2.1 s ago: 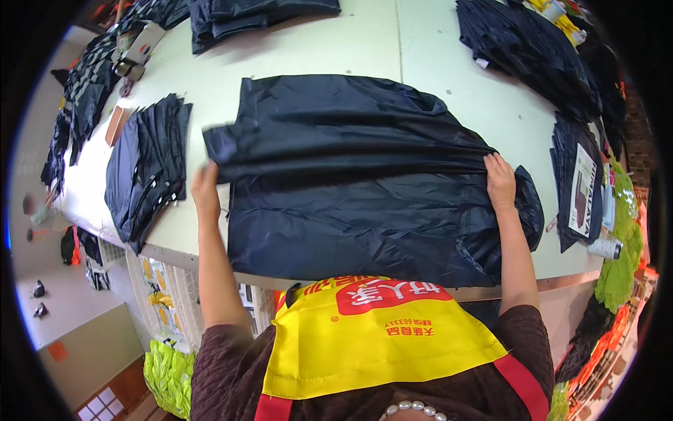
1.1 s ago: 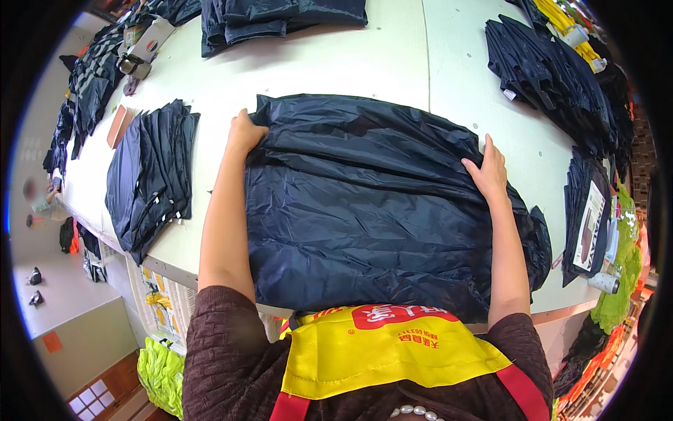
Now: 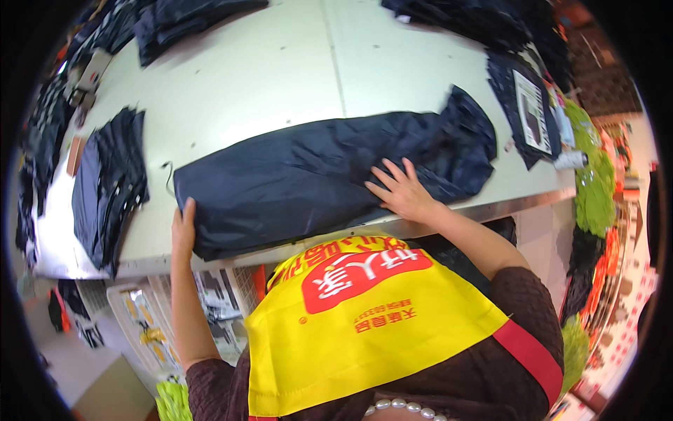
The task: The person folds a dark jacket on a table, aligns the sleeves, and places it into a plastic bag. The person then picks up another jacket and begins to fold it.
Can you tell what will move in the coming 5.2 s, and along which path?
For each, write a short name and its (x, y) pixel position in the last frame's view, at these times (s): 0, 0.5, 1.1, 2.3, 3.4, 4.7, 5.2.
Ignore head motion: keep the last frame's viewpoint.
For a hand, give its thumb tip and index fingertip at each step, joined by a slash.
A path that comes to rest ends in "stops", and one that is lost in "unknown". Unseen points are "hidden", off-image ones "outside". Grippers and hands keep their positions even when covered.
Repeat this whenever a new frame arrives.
dark navy jacket: (336, 177) (324, 143) (356, 131) (330, 129) (370, 124) (313, 108) (291, 116)
folded dark navy trousers: hidden hidden hidden (210, 35) (297, 125) hidden hidden
left hand: (185, 201)/(180, 200) (206, 205)/(201, 202) (280, 161)/(276, 149) (305, 162)/(299, 159) (296, 146)/(283, 116) (338, 134)/(313, 112) (278, 175)/(280, 146)
right hand: (383, 203)/(371, 183) (279, 201)/(264, 173) (284, 226)/(275, 215) (256, 1)/outside (383, 115)/(368, 100) (259, 161)/(254, 125) (306, 187)/(284, 186)

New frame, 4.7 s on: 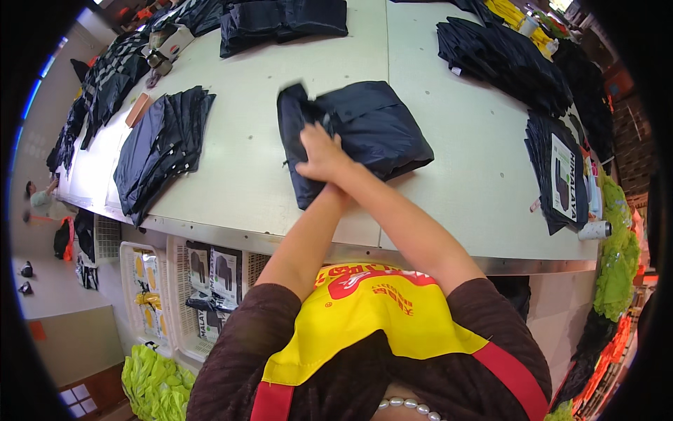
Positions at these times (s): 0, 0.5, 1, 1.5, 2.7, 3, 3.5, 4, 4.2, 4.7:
dark navy jacket: (357, 135) (335, 133) (312, 200) (324, 198) (372, 174) (414, 176) (419, 182) (407, 199) stops
navy storage bag with printed label: hidden hidden hidden hidden (128, 154) (132, 154) (263, 150) (284, 155) stops
left hand: (376, 164)/(358, 139) (312, 175)/(321, 153) (357, 190)/(352, 159) (288, 250)/(299, 235) (246, 120)/(249, 114) (167, 135)/(167, 135) (317, 201)/(316, 188) (389, 206)/(398, 200) (394, 210)/(390, 204) (375, 194)/(378, 188)
right hand: (301, 167)/(304, 135) (336, 200)/(316, 194) (313, 154)/(310, 139) (335, 171)/(354, 146) (372, 191)/(387, 156) (413, 188)/(424, 148) (415, 191)/(425, 155) (415, 200)/(419, 177) (410, 204)/(418, 182) (400, 211)/(422, 181)

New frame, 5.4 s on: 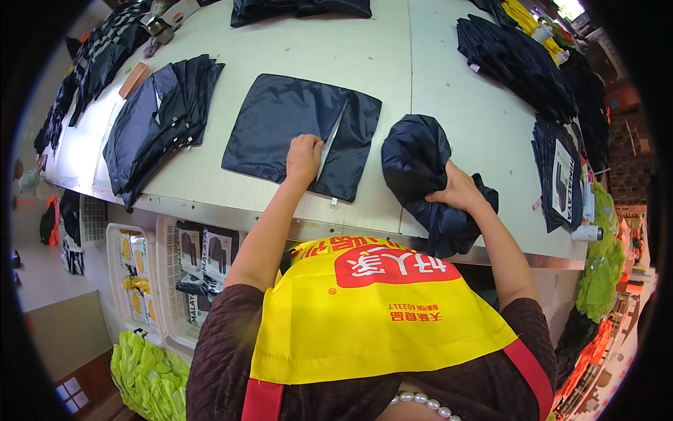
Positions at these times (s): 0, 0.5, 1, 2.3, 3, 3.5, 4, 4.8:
dark navy jacket: (431, 181) (421, 192) (408, 199) (425, 161) (413, 145) (405, 135) (401, 129) (379, 148)
navy storage bag with printed label: (302, 135) (339, 130) (365, 92) (434, 100) (427, 116) (421, 116) (415, 114) (390, 110)
left hand: (321, 143)/(318, 142) (337, 164)/(336, 161) (339, 178)/(345, 165) (386, 178)/(380, 168) (403, 178)/(402, 191) (410, 182)/(409, 198) (394, 154)/(394, 145) (384, 193)/(382, 180)
right hand: (429, 198)/(442, 167) (401, 185)/(407, 156) (391, 162)/(405, 126) (466, 73)/(453, 64) (412, 179)/(411, 129) (425, 141)/(401, 102) (422, 133)/(400, 97) (386, 149)/(358, 133)

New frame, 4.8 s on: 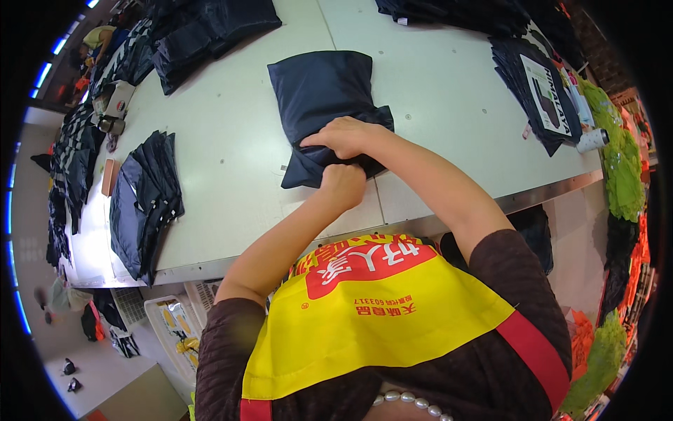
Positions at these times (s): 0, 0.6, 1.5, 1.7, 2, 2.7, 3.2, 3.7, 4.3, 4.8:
dark navy jacket: (331, 151) (337, 132) hidden hidden hidden hidden hidden hidden hidden hidden
navy storage bag with printed label: (328, 108) (332, 114) (335, 144) (333, 144) (327, 145) (322, 145) (316, 141) (306, 139) (310, 151) (307, 150)
left hand: (358, 189)/(351, 177) (387, 162)/(385, 157) (391, 174)/(393, 160) (391, 174)/(390, 159) (381, 174)/(381, 156) (351, 153)/(349, 147) (361, 152)/(359, 151) (352, 157)/(353, 152) (283, 140)/(260, 125) (284, 148)/(258, 126)
right hand: (339, 148)/(305, 146) (376, 127)/(376, 116) (408, 126)/(399, 113) (396, 135)/(396, 130) (397, 132)/(397, 133) (349, 171)/(349, 166) (330, 140)/(328, 132) (308, 164)/(305, 153) (293, 151)/(289, 138) (331, 195)/(320, 169)

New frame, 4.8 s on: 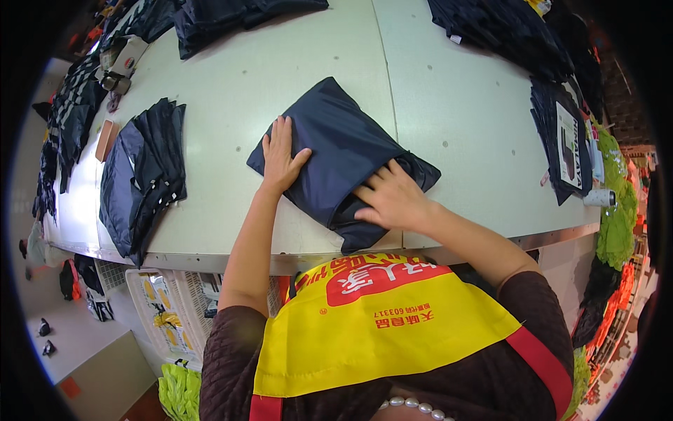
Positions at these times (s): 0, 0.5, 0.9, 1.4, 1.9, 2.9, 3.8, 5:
navy storage bag with printed label: (339, 158) (333, 152) (334, 156) (329, 148) (334, 152) (334, 158) (327, 162) (360, 158)
left hand: (311, 149)/(286, 118) (376, 203)/(363, 161) (385, 193)/(379, 163) (414, 197)/(400, 165) (406, 200)/(406, 180) (412, 191)/(409, 183) (398, 201)/(395, 202) (396, 258)/(380, 231)
right hand: (359, 214)/(351, 183) (361, 194)/(356, 180) (405, 165)/(403, 154) (408, 152)/(408, 151) (412, 162)/(415, 161) (411, 181)/(412, 183) (393, 197)/(390, 195) (405, 197)/(396, 171)

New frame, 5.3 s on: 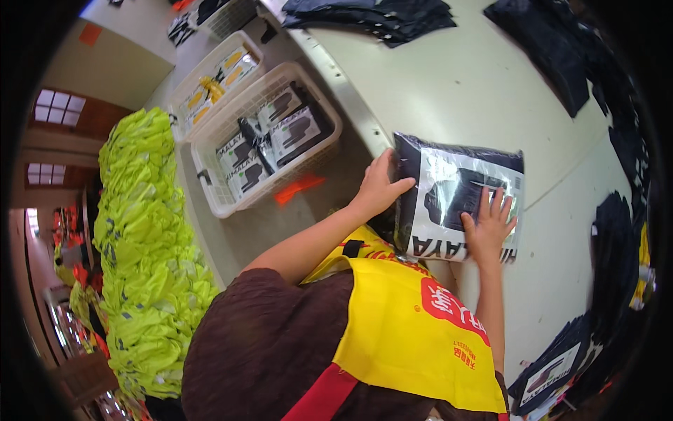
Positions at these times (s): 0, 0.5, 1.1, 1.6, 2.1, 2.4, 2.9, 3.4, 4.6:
navy storage bag with printed label: (459, 202) (428, 172) (202, 146) (272, 105) hidden hidden hidden hidden hidden
second dark navy jacket: hidden hidden hidden hidden (393, 386) (394, 383) (400, 388) outside (398, 368)
left hand: (406, 178)/(389, 152) (340, 181)/(343, 169) (185, 170)/(186, 177) (292, 210)/(291, 208) (443, 305)/(457, 304) (473, 320)/(491, 312) (474, 317)/(490, 310) (415, 341)/(419, 336) (385, 301)/(414, 290)
right hand: (467, 214)/(488, 191) (465, 179)/(485, 162) (225, 124)/(221, 106) (366, 242)/(372, 239) (365, 338)/(363, 338) (372, 370)/(370, 373) (382, 385)/(378, 384) outside outside/(437, 413)

